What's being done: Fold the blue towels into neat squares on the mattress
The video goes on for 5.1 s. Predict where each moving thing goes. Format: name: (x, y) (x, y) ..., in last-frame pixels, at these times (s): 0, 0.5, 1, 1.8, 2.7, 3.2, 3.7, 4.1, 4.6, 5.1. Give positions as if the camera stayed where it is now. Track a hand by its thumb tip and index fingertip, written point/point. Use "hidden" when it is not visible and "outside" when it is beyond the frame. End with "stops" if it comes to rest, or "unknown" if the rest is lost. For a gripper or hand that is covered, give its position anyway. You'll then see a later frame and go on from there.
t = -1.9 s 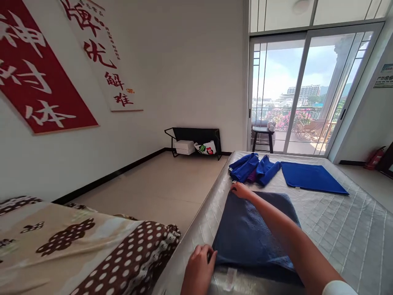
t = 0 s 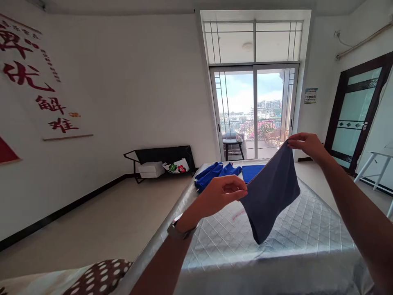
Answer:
gray-blue towel: (271, 191) (248, 204) (241, 213) (241, 216) stops
left hand: (248, 190)/(244, 190) (231, 219)/(230, 221) (216, 238)/(213, 244) (212, 241)/(211, 244) (263, 224)/(264, 214) (219, 239)/(213, 225) (223, 229)/(218, 220) (255, 208)/(255, 201) (220, 208)/(215, 202) (255, 202)/(255, 196)
right hand: (286, 140)/(288, 139) (234, 165)/(234, 164) (250, 222)/(247, 217) (265, 224)/(267, 213) (264, 230)/(264, 217) (263, 229)/(266, 217) (256, 204)/(257, 196) (258, 205)/(259, 197) (254, 195)/(254, 190) (255, 197)/(256, 190)

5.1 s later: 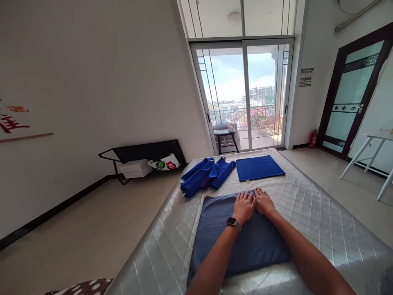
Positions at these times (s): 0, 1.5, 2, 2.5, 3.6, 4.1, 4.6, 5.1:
left hand: (254, 203)/(253, 196) (230, 204)/(229, 197) (215, 200)/(209, 195) (247, 203)/(246, 196) (248, 205)/(247, 200) (215, 211)/(208, 204) (216, 208)/(209, 200) (251, 217)/(247, 207)
right hand: (254, 197)/(254, 188) (251, 195)/(253, 187) (251, 195)/(253, 187) (252, 196)/(252, 187) (250, 195)/(251, 187) (250, 194)/(252, 185) (254, 207)/(256, 197) (254, 208)/(255, 197)

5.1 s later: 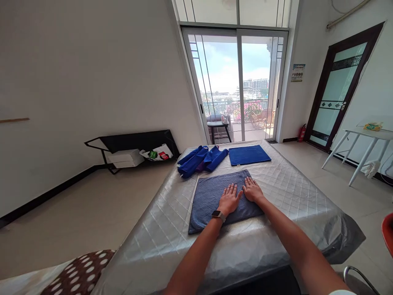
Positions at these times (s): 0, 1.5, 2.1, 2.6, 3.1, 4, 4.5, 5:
left hand: (239, 193)/(237, 186) (242, 206)/(240, 197) (205, 220)/(205, 210) (198, 217)/(197, 225) (250, 190)/(249, 184) (207, 207)/(201, 198) (236, 182)/(233, 178) (216, 182)/(211, 178)
right hand: (243, 185)/(244, 178) (249, 203)/(249, 192) (249, 202)/(250, 192) (245, 192)/(247, 183) (246, 193)/(246, 184) (245, 183)/(246, 176) (242, 181)/(244, 174) (242, 180)/(245, 174)

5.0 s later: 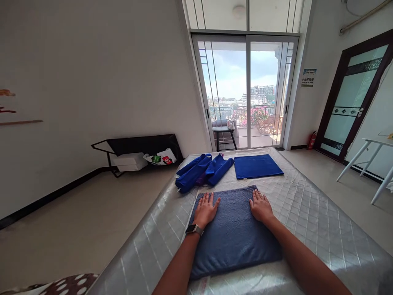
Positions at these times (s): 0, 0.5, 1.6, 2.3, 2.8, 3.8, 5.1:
left hand: (219, 199)/(213, 193) (212, 199)/(204, 194) (236, 199)/(234, 192) (209, 200)/(199, 195) (208, 199)/(199, 193) (216, 235)/(212, 219) (264, 238)/(263, 221)
right hand: (250, 199)/(253, 190) (247, 192)/(249, 185) (245, 196)/(247, 185) (247, 192)/(250, 184) (253, 206)/(256, 196) (251, 208)/(253, 197) (256, 238)/(254, 219)

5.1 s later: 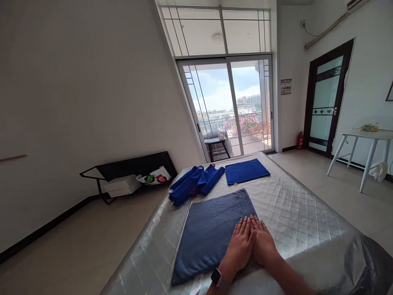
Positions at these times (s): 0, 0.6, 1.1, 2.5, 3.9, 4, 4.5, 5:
left hand: (253, 233)/(252, 218) (196, 260)/(190, 245) (192, 262)/(190, 248) (203, 217)/(199, 210) (235, 197)/(233, 193) (227, 200)/(225, 195) (200, 207)/(194, 203) (202, 206)/(195, 202)
right hand: (246, 234)/(244, 218) (246, 231)/(246, 216) (241, 210)/(242, 200) (239, 205)/(242, 196) (237, 196)/(239, 189) stops

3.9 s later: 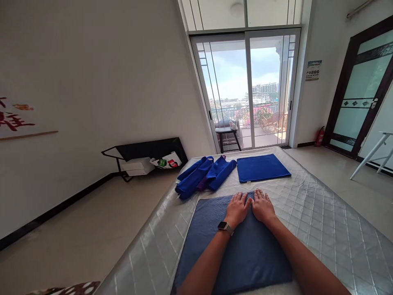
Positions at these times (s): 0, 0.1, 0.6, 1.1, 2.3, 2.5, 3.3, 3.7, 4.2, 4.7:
left hand: (249, 199)/(246, 193) (239, 200)/(237, 194) (209, 204)/(202, 198) (210, 203)/(204, 197) (227, 214)/(222, 204) (212, 216)/(205, 207) (213, 216)/(205, 207) (221, 216)/(216, 204) (242, 230)/(241, 216) (204, 241)/(200, 227)
right hand: (252, 198)/(253, 189) (251, 198)/(254, 189) (252, 197)/(254, 189) (254, 200)/(256, 191) (251, 207)/(255, 196) (252, 207)/(256, 196) (257, 223)/(259, 209) unknown

